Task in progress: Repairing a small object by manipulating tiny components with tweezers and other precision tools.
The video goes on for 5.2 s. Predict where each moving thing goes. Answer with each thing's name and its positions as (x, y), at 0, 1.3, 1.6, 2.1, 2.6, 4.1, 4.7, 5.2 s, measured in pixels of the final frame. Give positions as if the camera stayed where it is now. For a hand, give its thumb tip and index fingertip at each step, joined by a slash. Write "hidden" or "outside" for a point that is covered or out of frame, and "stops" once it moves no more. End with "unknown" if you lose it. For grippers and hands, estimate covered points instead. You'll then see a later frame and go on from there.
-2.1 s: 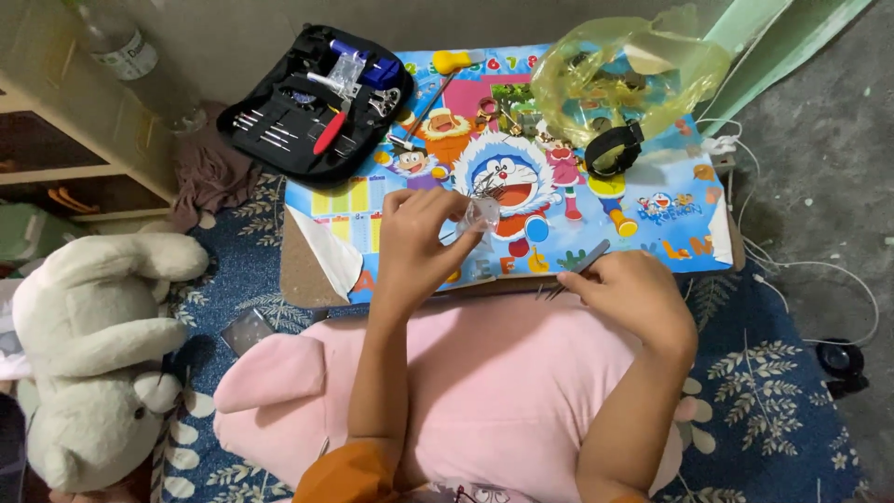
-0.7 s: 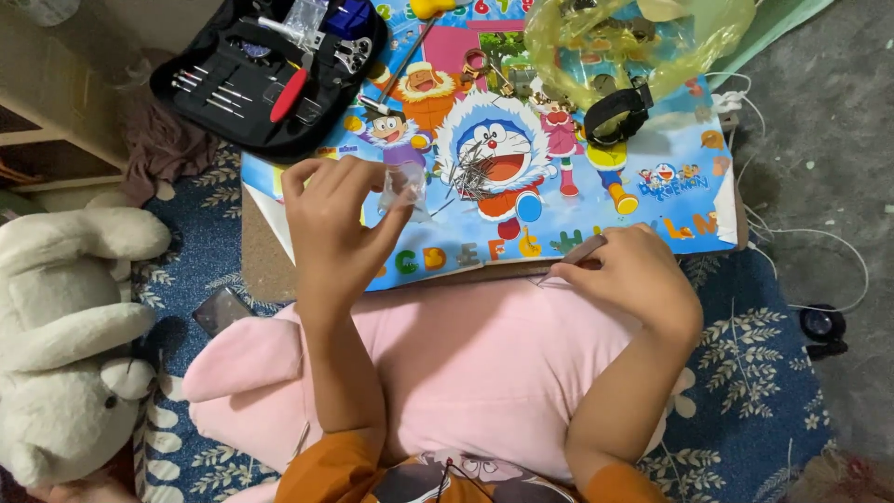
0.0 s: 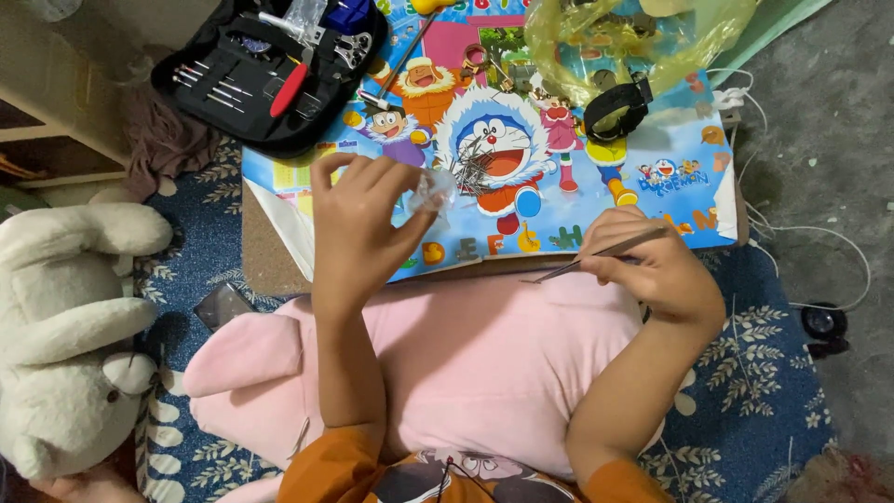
small clear plastic bag: (433, 194) (502, 219) (511, 218) (519, 237) (536, 247) (546, 250) (511, 238) (513, 241)
metal tweezers: (603, 254) (609, 214) (615, 212) (621, 208) (614, 202) (601, 202) (570, 221) (616, 237)
left hand: (443, 192)/(421, 189) (526, 235)/(502, 208) (532, 230)/(511, 204) (541, 263)/(535, 216) (534, 248)/(545, 220) (546, 255)/(558, 231) (520, 242)/(525, 220) (516, 246)/(516, 225)
right hand: (575, 257)/(594, 284) (588, 197)/(576, 233) (589, 197)/(580, 233) (596, 205)/(590, 239) (603, 195)/(606, 220) (577, 204)/(579, 234) (527, 219)/(550, 243) (579, 212)/(591, 258)

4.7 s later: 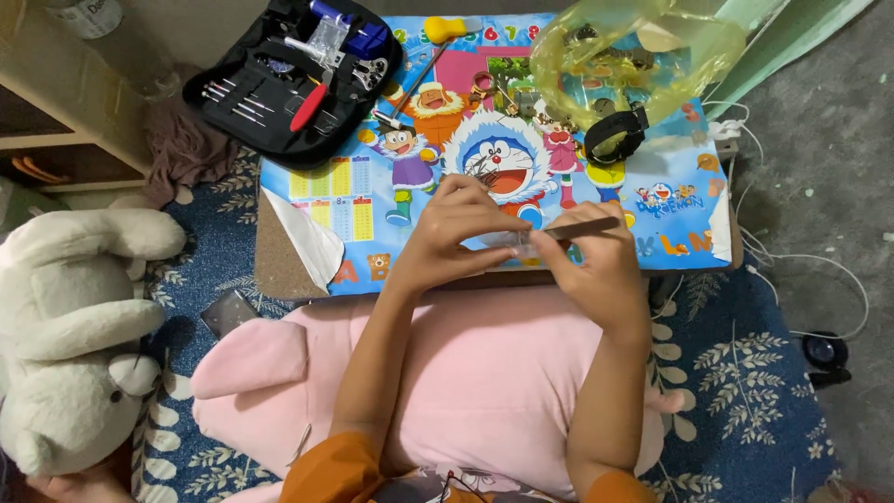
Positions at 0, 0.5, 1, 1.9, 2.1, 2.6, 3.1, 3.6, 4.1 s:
small clear plastic bag: (514, 245) (516, 247) (523, 250) (522, 241) (515, 232) (462, 202) (439, 177) (448, 170) (456, 170)
metal tweezers: (570, 231) (612, 245) (634, 225) (579, 224) (631, 217) (627, 208) (547, 135) (518, 160) (511, 167)
left hand: (523, 249)/(528, 228) (519, 252)/(519, 232) (518, 248)/(519, 230) (521, 239)/(522, 227) (508, 227)/(508, 220) (452, 200)/(452, 190) (431, 181)/(430, 166) (443, 174)/(439, 153) (448, 178)/(444, 155)
right hand: (530, 227)/(550, 251) (578, 220)/(589, 265) (612, 219)/(602, 248) (539, 225)/(554, 243) (607, 205)/(599, 245) (604, 197)/(597, 240) (535, 156)/(547, 189) (503, 162)/(515, 184) (498, 172)/(512, 189)

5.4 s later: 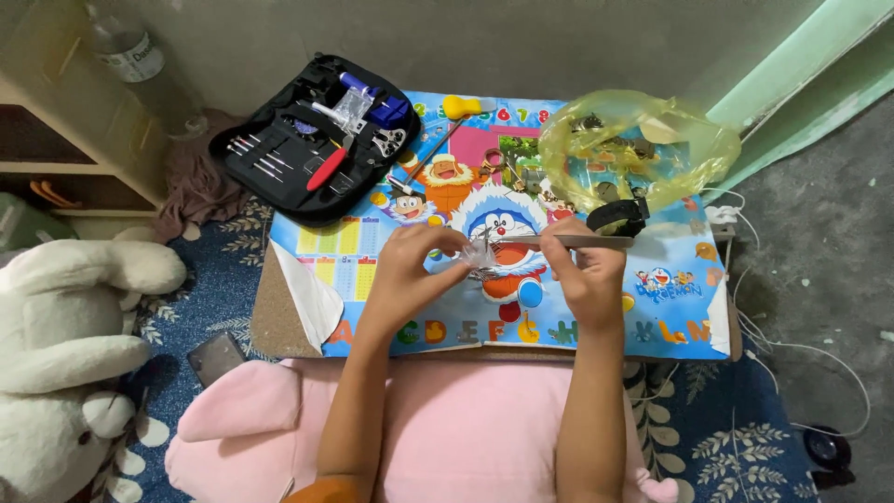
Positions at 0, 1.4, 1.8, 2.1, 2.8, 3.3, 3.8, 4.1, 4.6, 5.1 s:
metal tweezers: (562, 240) (552, 236) (531, 236) (533, 237) (559, 234) (571, 262) (576, 263) (570, 260) (560, 254) (573, 250)
right hand: (543, 235)/(533, 254) (541, 235)/(555, 256) (527, 235)/(530, 249) (525, 234)/(526, 247) (538, 226)/(536, 238) (546, 253)/(536, 253) (547, 249)/(543, 270) (539, 246)/(540, 263) (528, 243)/(527, 261) (551, 242)/(536, 264)

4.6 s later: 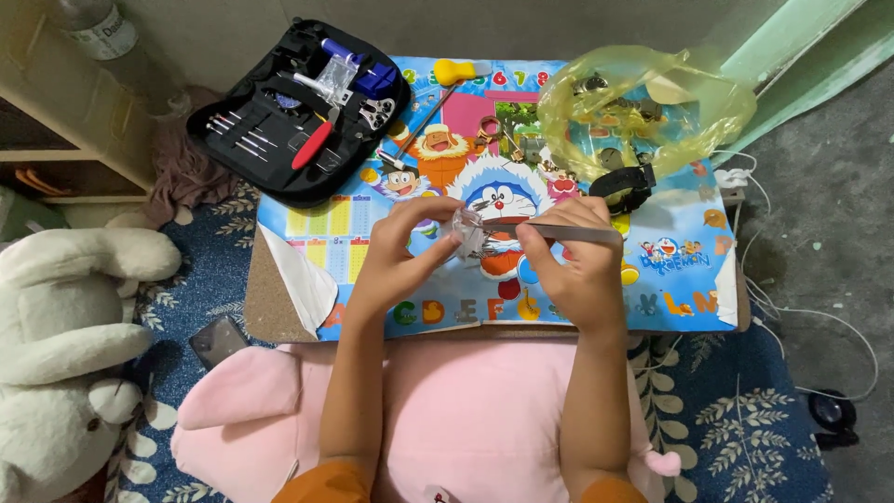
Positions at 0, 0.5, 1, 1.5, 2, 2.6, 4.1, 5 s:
small clear plastic bag: (467, 231) (473, 233) (471, 237) (466, 233) (472, 234) (485, 248) (440, 315) (444, 318)
metal tweezers: (555, 231) (569, 225) (576, 224) (581, 233) (601, 256) (540, 256) (510, 283) (490, 306)
left hand: (460, 238)/(462, 203) (456, 233)/(463, 208) (457, 231)/(463, 208) (454, 225)/(461, 189) (458, 230)/(477, 211) (482, 239)/(491, 232) (439, 334)/(454, 325) (441, 331)/(427, 313)
right hand: (520, 220)/(520, 238) (546, 218)/(530, 241) (557, 219)/(548, 252) (549, 223)/(546, 247) (567, 228)/(583, 257) (514, 240)/(476, 227) (487, 290)/(474, 288) (462, 309)/(467, 309)

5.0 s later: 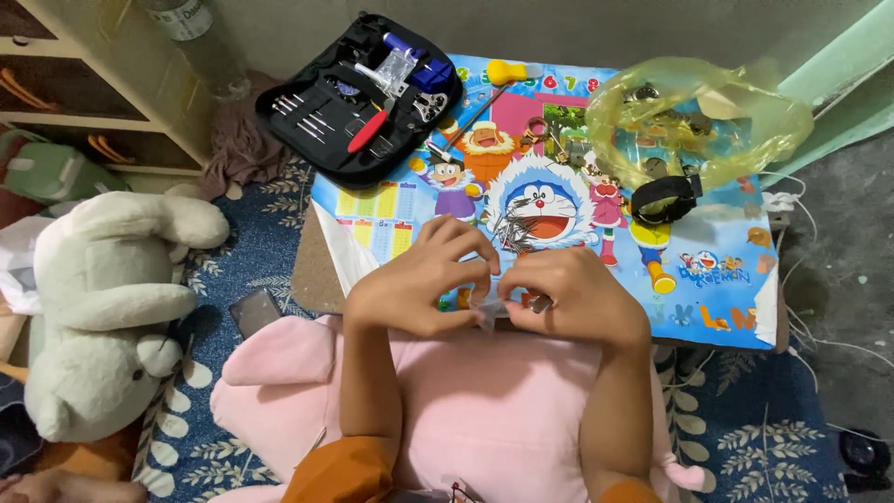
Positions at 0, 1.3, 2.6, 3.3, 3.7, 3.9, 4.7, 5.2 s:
small clear plastic bag: (489, 307) (509, 268) (508, 262) (514, 256) (512, 253) (505, 245) (491, 237) (490, 238)
metal tweezers: (535, 300) (572, 301) (569, 293) (570, 290) (568, 289) (581, 250) (597, 217) (604, 217)
left hand: (485, 319)/(473, 301) (517, 297)/(525, 253) (521, 287)/(519, 240) (524, 280)/(530, 238) (524, 274)/(522, 236) (517, 264)/(513, 228) (506, 254)/(495, 221) (507, 255)/(495, 224)
right hand: (507, 301)/(512, 301) (527, 274)/(521, 280) (532, 263)/(517, 264) (530, 257)/(523, 261) (528, 256)/(519, 250) (542, 251)/(546, 223) (581, 210)/(587, 228) (579, 209)/(586, 257)

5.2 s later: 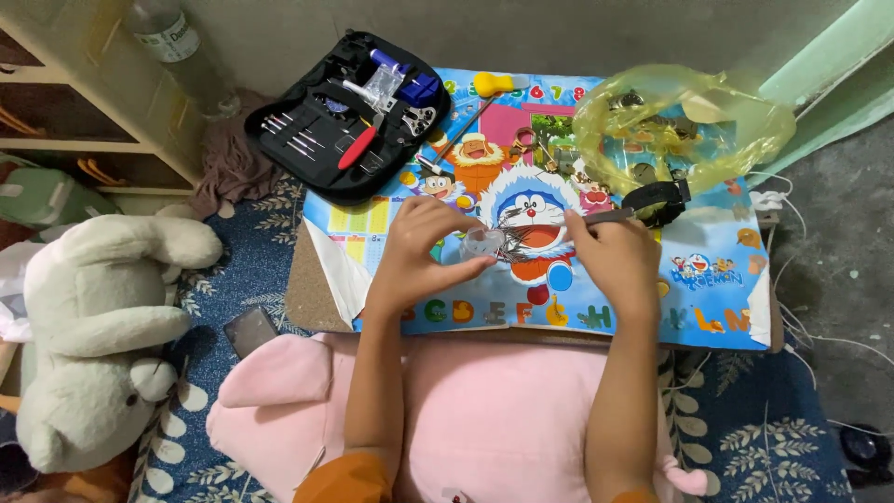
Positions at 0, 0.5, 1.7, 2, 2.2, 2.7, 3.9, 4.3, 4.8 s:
metal tweezers: (594, 219) (569, 200) (575, 252) (584, 245) (604, 226) (555, 222) (550, 226) (556, 225) (565, 216)
right hand: (569, 212)/(577, 259) (556, 193)/(550, 231) (541, 222)/(526, 273) (551, 220)/(542, 268) (571, 213)/(567, 262) (535, 221)/(551, 250) (538, 226)/(545, 250) (535, 223)/(539, 254) (546, 221)/(537, 251)

